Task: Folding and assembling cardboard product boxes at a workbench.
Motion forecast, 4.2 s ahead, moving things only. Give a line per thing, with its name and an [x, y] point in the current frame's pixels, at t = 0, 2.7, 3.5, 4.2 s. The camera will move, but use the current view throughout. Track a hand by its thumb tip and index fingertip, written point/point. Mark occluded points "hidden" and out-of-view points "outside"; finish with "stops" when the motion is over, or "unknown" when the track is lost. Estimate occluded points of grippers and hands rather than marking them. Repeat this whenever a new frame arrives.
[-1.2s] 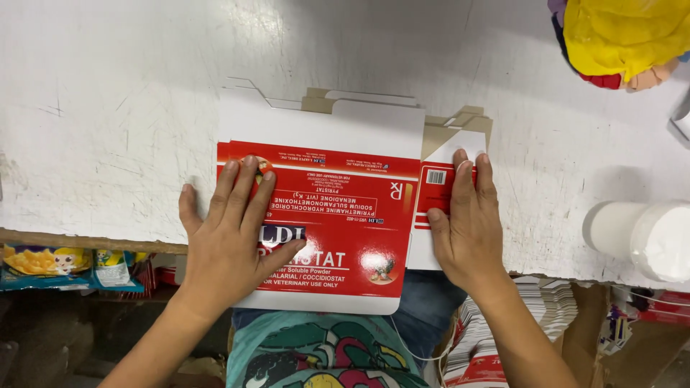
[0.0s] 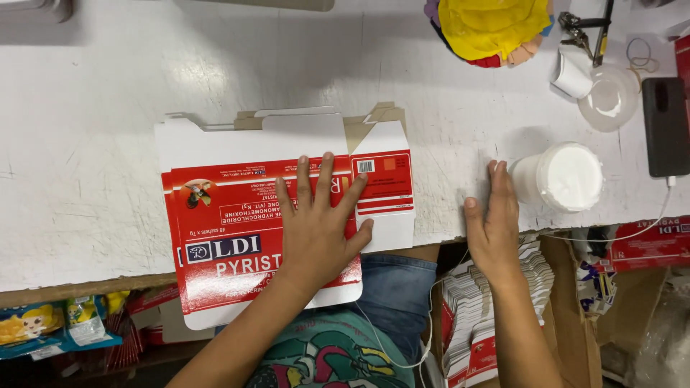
red and white Pyristat carton: hidden hidden [267, 196] [203, 222]
left hand: [369, 224]/[362, 177] [371, 219]/[364, 169] [369, 228]/[346, 204] [224, 237]/[226, 196]

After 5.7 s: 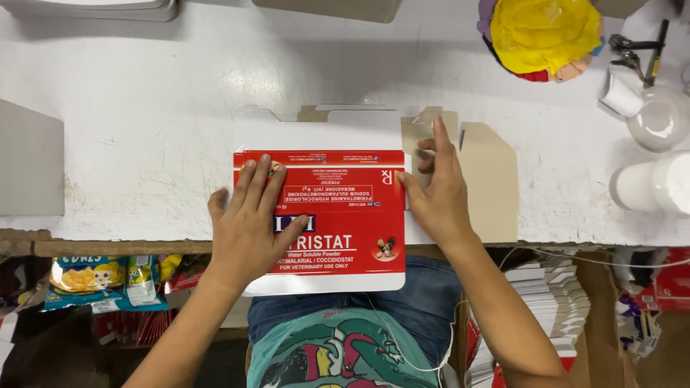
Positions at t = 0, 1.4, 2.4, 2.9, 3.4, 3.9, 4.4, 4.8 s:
red and white Pyristat carton: [356, 198] [341, 208] [350, 211] [348, 206] [338, 212] [337, 210] [333, 210] [336, 215]
left hand: [305, 220]/[279, 168] [329, 313]/[317, 228] [329, 315]/[314, 232] [326, 311]/[314, 230] [324, 308]/[314, 229] [326, 309]/[313, 229] [393, 240]/[378, 186] [407, 217]/[405, 171]
right hand: [404, 177]/[440, 118] [676, 223]/[665, 208] [424, 199]/[406, 185] [497, 188]/[512, 155] [414, 197]/[428, 153] [412, 198]/[428, 154] [407, 200]/[424, 155] [432, 141]/[470, 57]

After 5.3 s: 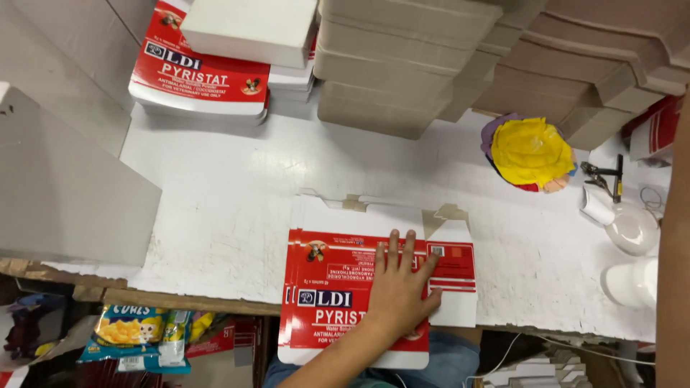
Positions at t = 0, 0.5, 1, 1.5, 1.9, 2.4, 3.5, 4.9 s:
red and white Pyristat carton: hidden hidden [370, 241] [354, 255] [332, 256] [314, 255] [383, 265] [384, 268]
left hand: [438, 293]/[436, 252] [438, 293]/[438, 255] [416, 302]/[432, 278] [432, 295]/[427, 272] [427, 293]/[420, 276] [305, 263]/[304, 240] [350, 279]/[332, 235] [414, 207]/[411, 204]

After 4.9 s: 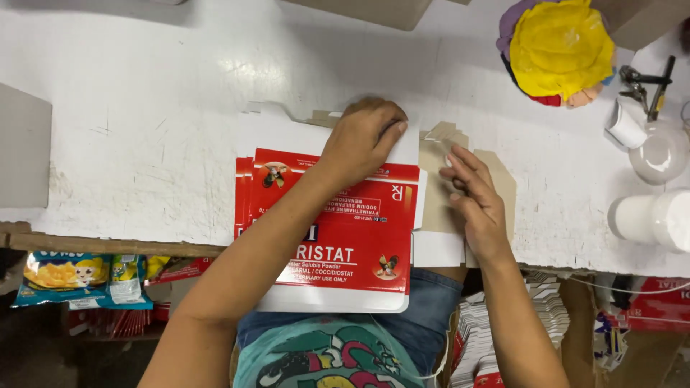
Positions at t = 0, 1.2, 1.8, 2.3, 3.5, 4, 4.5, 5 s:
red and white Pyristat carton: [361, 205] [355, 211] [354, 208] [350, 204] [346, 203] [345, 202] [343, 208] [342, 209]
left hand: [402, 127]/[399, 123] [400, 125]/[399, 129] [402, 127]/[399, 130] [404, 130]/[399, 125] [407, 142]/[398, 127] [406, 237]/[405, 143] [295, 214]/[254, 161] [289, 212]/[259, 155]
right hand: [456, 201]/[445, 160] [440, 260]/[416, 230] [453, 199]/[433, 170] [480, 228]/[513, 173] [426, 200]/[446, 158] [427, 198]/[446, 156] [423, 197]/[436, 152] [421, 199]/[434, 155]

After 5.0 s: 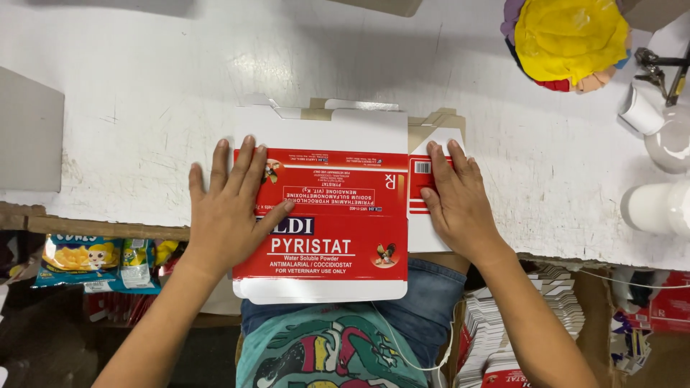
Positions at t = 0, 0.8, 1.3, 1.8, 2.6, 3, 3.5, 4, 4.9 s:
red and white Pyristat carton: hidden hidden hidden hidden [311, 187] [314, 181] [289, 188] [258, 179] [350, 195]
left hand: [289, 204]/[258, 147] [419, 222]/[418, 174] [416, 222]/[415, 176] [415, 219]/[414, 169] [402, 226]/[402, 200] [403, 240]/[404, 210] [383, 220]/[377, 208] [286, 206]/[289, 167] [299, 215]/[280, 169]
right hand: [422, 191]/[434, 146] [532, 36]/outside unknown

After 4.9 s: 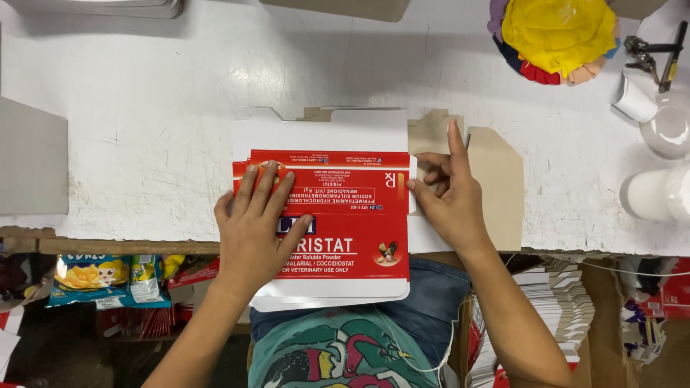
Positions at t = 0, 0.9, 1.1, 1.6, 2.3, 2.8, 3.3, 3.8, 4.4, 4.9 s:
red and white Pyristat carton: [356, 196] [352, 201] [354, 198] [352, 198] [349, 201] [346, 200] [346, 199] [348, 200] [351, 199] [335, 200]
left hand: [308, 218]/[287, 175] [377, 125]/[374, 111] [373, 119]/[368, 113] [374, 121]/[368, 115] [371, 120]/[371, 109] [366, 121]/[364, 116] stops
right hand: [409, 182]/[453, 120] [505, 185]/[584, 136] [650, 218]/outside [654, 230]/[685, 222] outside [423, 186]/[411, 167] [425, 188]/[407, 168] [431, 230]/[410, 209] [539, 204]/[542, 148] [419, 203]/[436, 159]

